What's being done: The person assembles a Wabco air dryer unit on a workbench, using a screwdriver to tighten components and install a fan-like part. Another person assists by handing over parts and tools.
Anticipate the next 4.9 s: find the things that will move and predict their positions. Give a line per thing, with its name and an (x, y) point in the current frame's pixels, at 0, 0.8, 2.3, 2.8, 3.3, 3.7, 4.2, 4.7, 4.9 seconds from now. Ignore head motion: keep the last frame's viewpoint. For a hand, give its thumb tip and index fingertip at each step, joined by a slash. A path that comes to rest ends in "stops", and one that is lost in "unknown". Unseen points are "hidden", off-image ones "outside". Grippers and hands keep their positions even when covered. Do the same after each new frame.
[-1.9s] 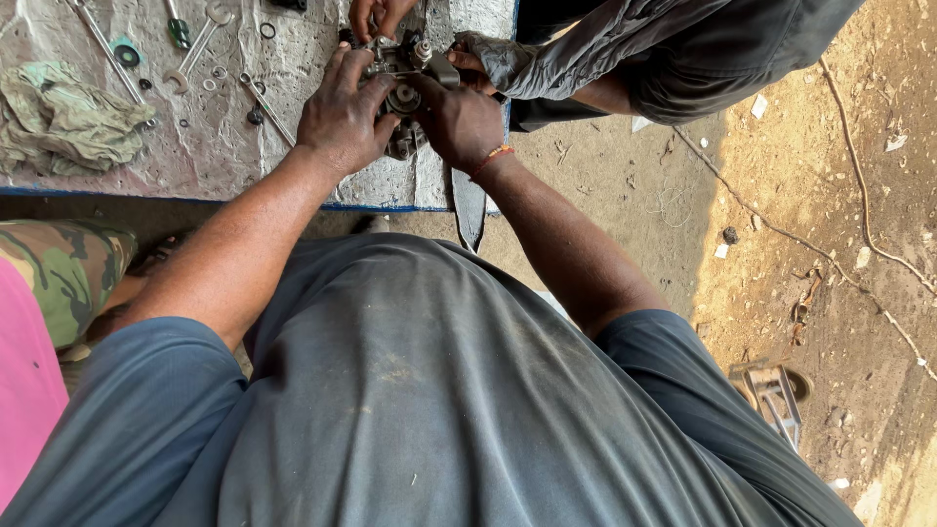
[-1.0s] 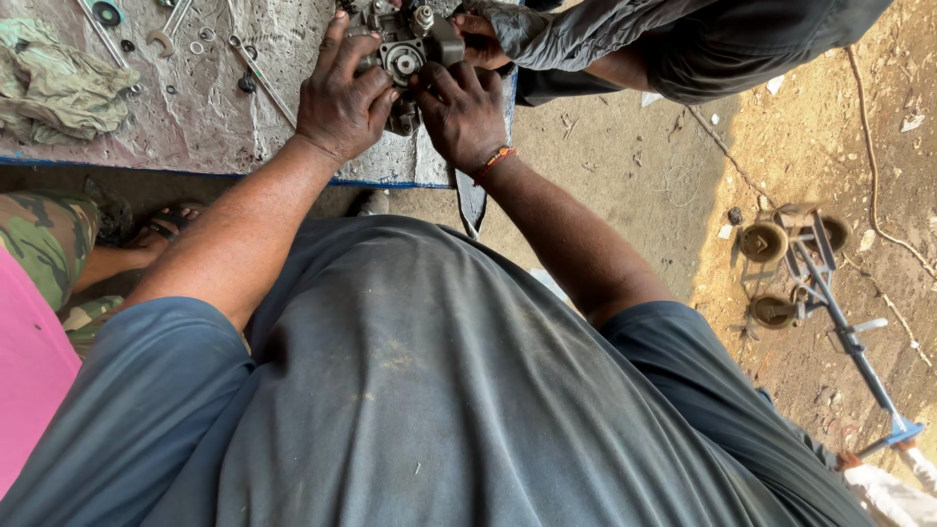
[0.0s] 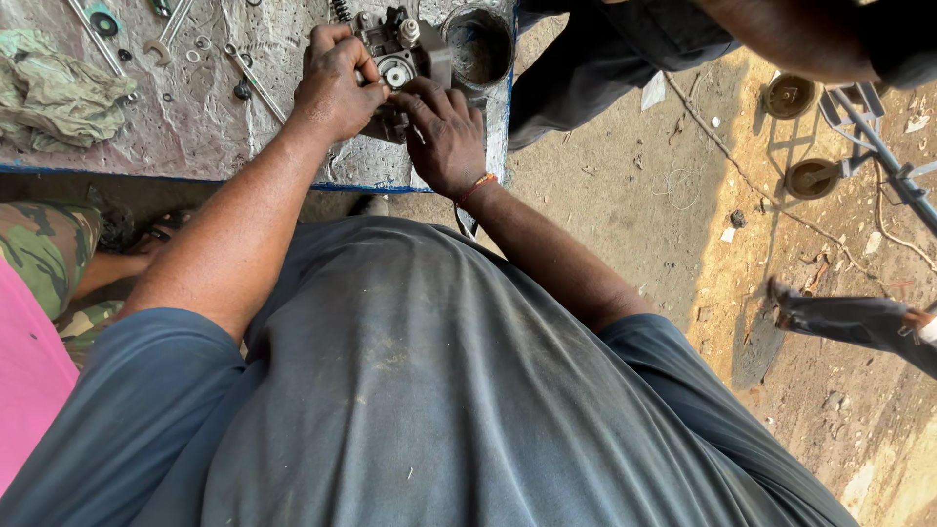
grey metal valve body: (398, 73) (391, 82) (407, 94) (394, 87) (396, 95) (397, 96) (383, 103) stops
left hand: (384, 90)/(366, 83) (367, 68)/(351, 60) (379, 78)/(371, 59) (372, 71)/(342, 36) (386, 77)/(357, 58) (389, 82)/(359, 63) (372, 73)/(347, 69) (377, 71)/(346, 56) (373, 76)/(343, 59)
right hand: (410, 128)/(392, 95) (407, 126)/(402, 71) (423, 116)/(396, 81) (416, 127)/(403, 61) (423, 152)/(407, 108) (411, 154)/(402, 120) (414, 167)/(427, 171) (403, 209)/(415, 184) (401, 206)/(409, 182)

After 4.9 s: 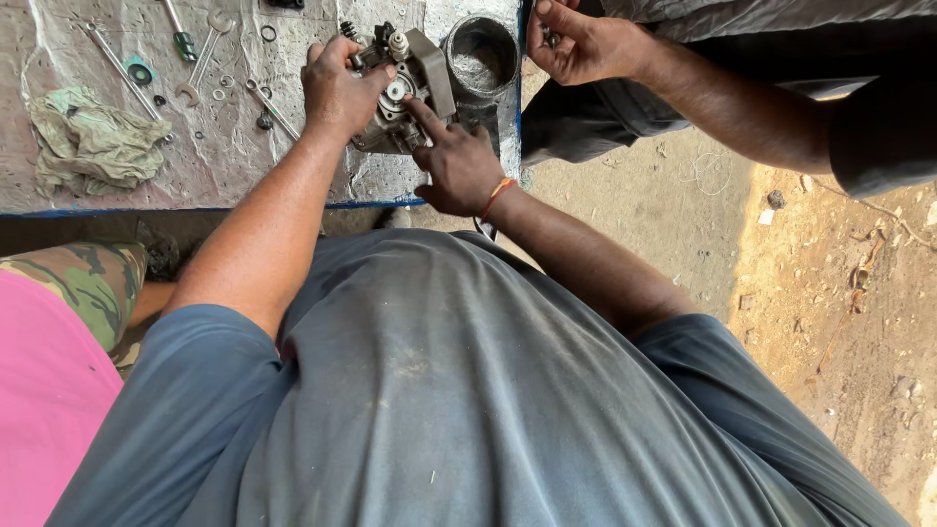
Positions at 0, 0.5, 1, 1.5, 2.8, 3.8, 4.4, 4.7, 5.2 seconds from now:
grey metal valve body: (398, 94) (381, 84) (396, 76) stops
black cylindrical cap with blue finned top: (284, 3) (284, 3) outside outside (530, 178) (212, 173) (59, 163) outside outside
left hand: (389, 70)/(359, 56) (359, 93)/(328, 46) (301, 8)/outside outside (367, 176)/(351, 79) (279, 169)/(292, 162) (215, 189)/(197, 180) (164, 215)/(135, 197) (126, 224)/(134, 200)
right hand: (426, 195)/(432, 171) (420, 72)/(439, 62) (439, 53)/(456, 12) (472, 169)/(482, 147) (399, 200)/(411, 104) (377, 184)/(376, 168) (247, 158)/(249, 148) (190, 94)/(149, 52) (198, 56)/(202, 34)

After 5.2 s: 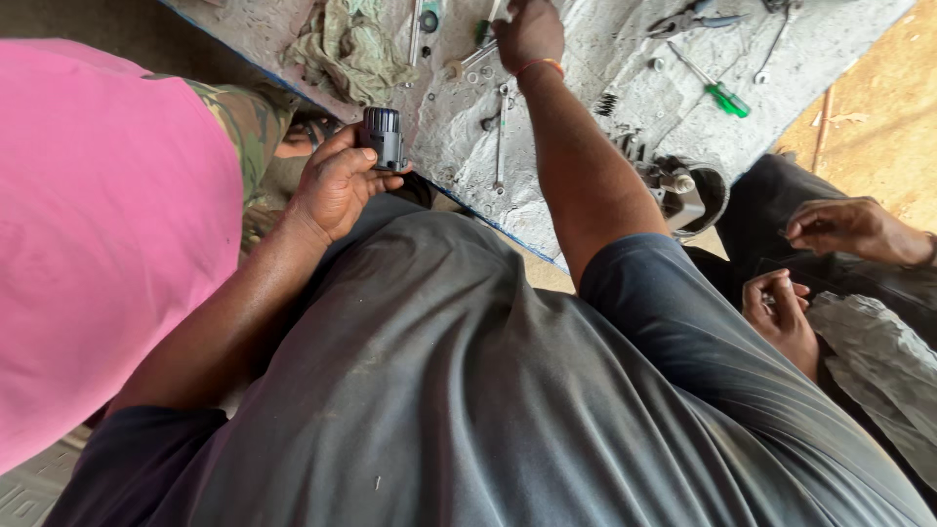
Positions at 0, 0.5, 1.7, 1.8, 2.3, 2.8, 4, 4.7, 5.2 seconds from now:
black cylindrical cap with blue finned top: (382, 139) (408, 176) (487, 175) (536, 178) (712, 237) (702, 229) (745, 270) stops
left hand: (367, 152)/(383, 133) (361, 193)/(375, 160) (434, 169)/(438, 137) (474, 164)/(481, 129) (656, 208)/(678, 175) (637, 194)/(684, 166) (627, 248)/(631, 246) (634, 154)/(645, 154) (647, 149)/(663, 145)
right hand: (495, 26)/(513, 12) outside (463, 76)/(470, 57) (497, 120)/(491, 98) (688, 291)/(687, 274) (643, 330)/(645, 311) (697, 286)/(705, 287) (720, 267)/(729, 271) (707, 256)/(718, 267)

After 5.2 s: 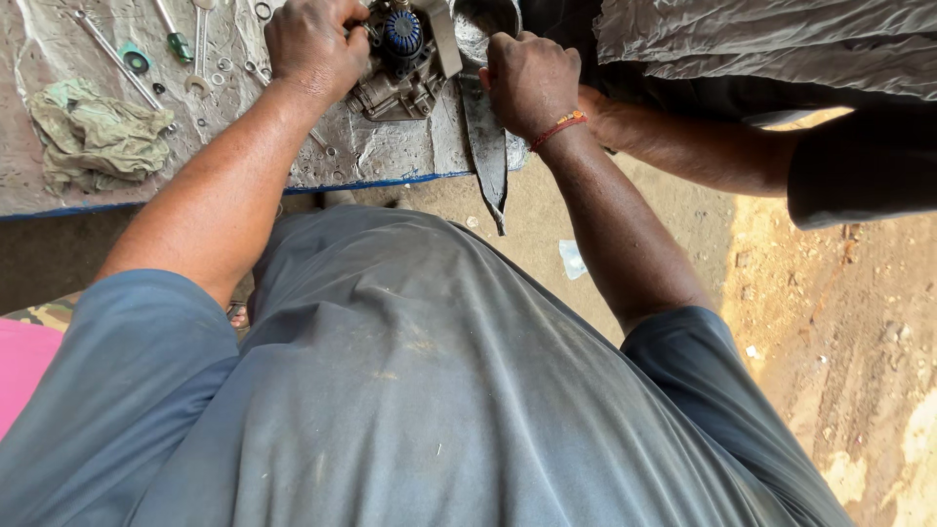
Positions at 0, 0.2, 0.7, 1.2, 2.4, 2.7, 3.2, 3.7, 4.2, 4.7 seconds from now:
left hand: (355, 34)/(361, 19) (356, 42)/(366, 26) (358, 45)/(368, 34) (366, 52)/(372, 38) (382, 43)/(374, 41) (374, 55)/(366, 48) (374, 45)/(371, 33) (372, 52)/(383, 40) (366, 43)/(369, 22) (375, 44)/(375, 31)
right hand: (484, 70)/(502, 71) (488, 63)/(503, 60) (437, 28)/(431, 24) (430, 38)/(428, 35) (436, 41)/(438, 32) (434, 48)/(437, 40) (438, 59)/(445, 48) (434, 68)/(434, 41) stops

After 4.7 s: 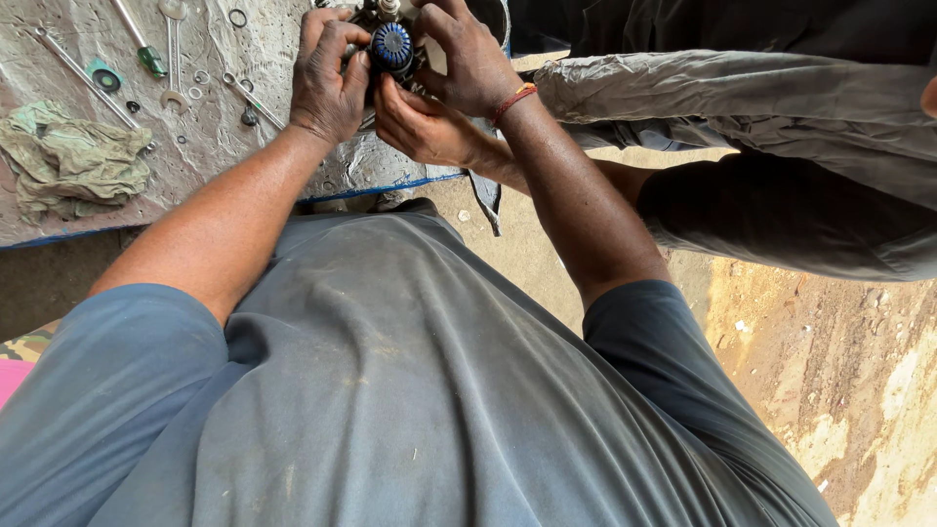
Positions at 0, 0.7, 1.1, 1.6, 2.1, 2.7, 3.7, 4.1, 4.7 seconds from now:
green-handled screwdriver: hidden hidden hidden hidden outside outside (378, 21) (395, 9) (372, 24)
left hand: (364, 52)/(363, 38) (366, 60)/(367, 50) (352, 62)/(358, 48) (368, 55)/(357, 28) (348, 65)/(348, 46) (358, 58)/(354, 41) (380, 66)/(375, 51) stops
right hand: (421, 72)/(423, 43) (413, 77)/(421, 59) (409, 72)/(410, 51) (418, 65)/(408, 32) outside outside (384, 9)/(371, 18) outside/(377, 9) (362, 10)/(367, 25)

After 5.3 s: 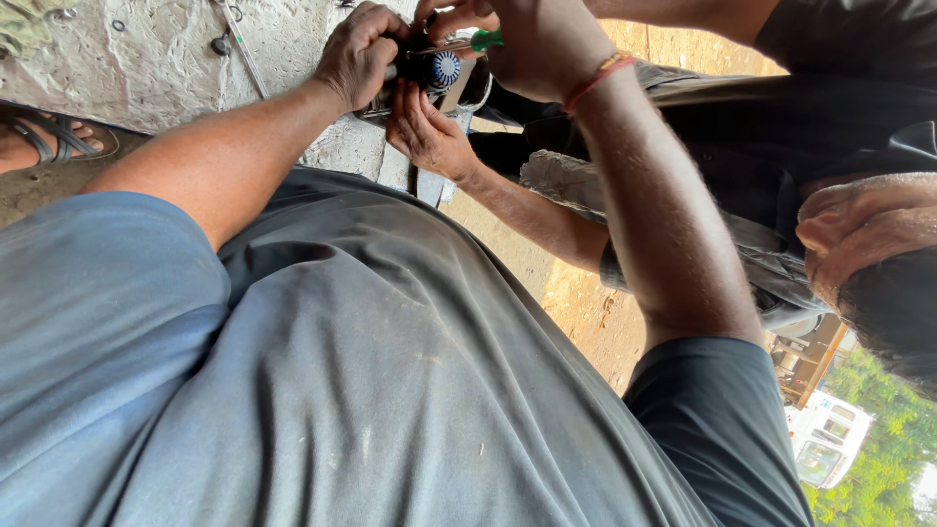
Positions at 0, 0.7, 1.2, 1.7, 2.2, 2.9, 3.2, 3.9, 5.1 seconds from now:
green-handled screwdriver: (474, 42) (471, 27) (470, 30) (502, 24) (518, 32) (524, 43) (529, 47) (516, 51) hidden
left hand: (391, 45)/(403, 40) (415, 69)/(419, 44) (420, 50)/(422, 41) (437, 42)/(443, 34) (456, 50)/(467, 43) (471, 50)/(483, 41) (471, 47)/(482, 42) (456, 48)/(467, 39) (432, 59)/(447, 7)
right hand: (472, 47)/(441, 30) (498, 18)/outside (489, 20)/(512, 1) (502, 29)/(546, 40) (524, 16)/(555, 20) (539, 41)/(573, 56) (545, 34)/(572, 45) (529, 22)/(552, 34) (498, 62)/(500, 38)

